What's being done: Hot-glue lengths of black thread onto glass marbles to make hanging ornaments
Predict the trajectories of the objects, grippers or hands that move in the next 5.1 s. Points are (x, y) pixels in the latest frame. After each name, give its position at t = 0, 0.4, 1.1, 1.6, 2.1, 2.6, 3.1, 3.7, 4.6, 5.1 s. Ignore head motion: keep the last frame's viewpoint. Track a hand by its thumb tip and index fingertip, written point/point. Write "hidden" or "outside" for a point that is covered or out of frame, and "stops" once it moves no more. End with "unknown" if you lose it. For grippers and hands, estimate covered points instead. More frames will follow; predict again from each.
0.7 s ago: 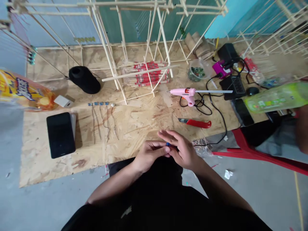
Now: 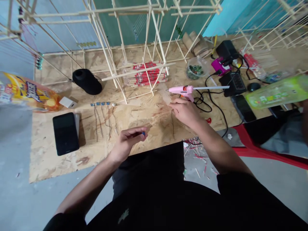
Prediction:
dark blue glass marble: (143, 133) (150, 129) (161, 130) (156, 137) (152, 137) (152, 132) (151, 134) (154, 132) (158, 129) (158, 126)
length of black thread: (173, 123) (172, 122) (171, 127) (164, 138) (155, 138) (152, 135) hidden hidden hidden hidden
left hand: (147, 135)/(147, 130) (153, 130)/(152, 128) (165, 131)/(164, 128) (160, 139)/(158, 136) (156, 138)/(155, 136) (156, 135)/(151, 129) (153, 135)/(153, 133) (154, 137)/(151, 133) (163, 135)/(158, 133) (163, 131)/(156, 132)
right hand: (176, 107)/(169, 107) (179, 108)/(176, 110) (175, 117)/(172, 119) (160, 137)/(152, 125) (156, 132)/(157, 132) (155, 131)/(155, 132) (147, 135)/(149, 133) (153, 135)/(147, 137) (157, 131)/(155, 128) (159, 127)/(158, 126)

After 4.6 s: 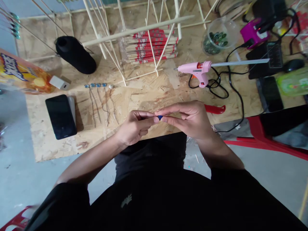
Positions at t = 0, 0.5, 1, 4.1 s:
dark blue glass marble: (160, 117) (160, 114) (158, 108) (141, 87)
left hand: (165, 124)/(159, 122) (166, 120)/(157, 120) (161, 110)/(160, 112) (142, 83)/(140, 90)
right hand: (158, 120)/(156, 115) (161, 115)/(159, 113) (167, 106)/(164, 104) unknown

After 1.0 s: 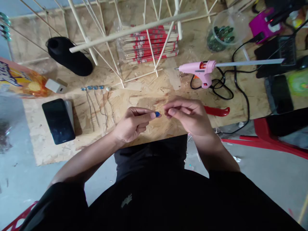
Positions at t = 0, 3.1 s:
dark blue glass marble: (157, 114) (139, 90)
left hand: (160, 117)/(159, 117) (140, 86)/(138, 93)

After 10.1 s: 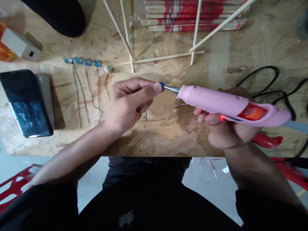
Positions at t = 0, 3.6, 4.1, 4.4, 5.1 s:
dark blue glass marble: (161, 85) (157, 87) (156, 89) (157, 91) hidden
length of black thread: (146, 114) (144, 119) (143, 123) (143, 123) hidden
pink hot glue gun: (229, 106) (235, 98) (264, 56) (265, 54) hidden
left hand: (167, 79)/(158, 94) (159, 86)/(155, 93) (157, 91)/(154, 94) (159, 94)/(156, 95) unknown
right hand: (198, 120)/(199, 113) (224, 114)/(229, 106) (244, 75)/(255, 68) (244, 90)/(270, 72) unknown

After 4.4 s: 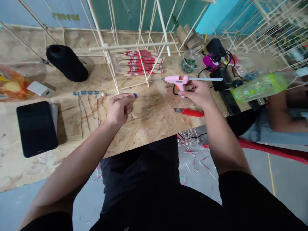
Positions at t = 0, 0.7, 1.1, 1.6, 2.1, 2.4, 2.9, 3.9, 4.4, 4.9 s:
dark blue glass marble: (135, 96) (166, 77) hidden hidden hidden hidden hidden (100, 43) hidden (66, 39)
length of black thread: (132, 116) (128, 106) hidden hidden hidden hidden hidden (67, 3) hidden (54, 4)
left hand: (136, 97)/(135, 99) (174, 73)/(153, 95) unknown
right hand: (179, 94)/(183, 86) (159, 99)/(163, 58) unknown

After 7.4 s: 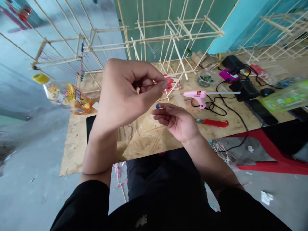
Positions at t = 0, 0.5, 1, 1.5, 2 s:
dark blue glass marble: (158, 107) (164, 110) (142, 114) (140, 109) (139, 110)
length of black thread: (162, 95) (164, 104) (140, 124) stops
left hand: (165, 86)/(164, 90) (162, 99)/(161, 104) (136, 128)/(139, 128) (141, 131)/(143, 135) (146, 138)/(135, 130)
right hand: (164, 108)/(156, 106) (164, 109)/(163, 106) (143, 115)/(141, 115) (140, 110)/(138, 110) (143, 109)/(139, 110)

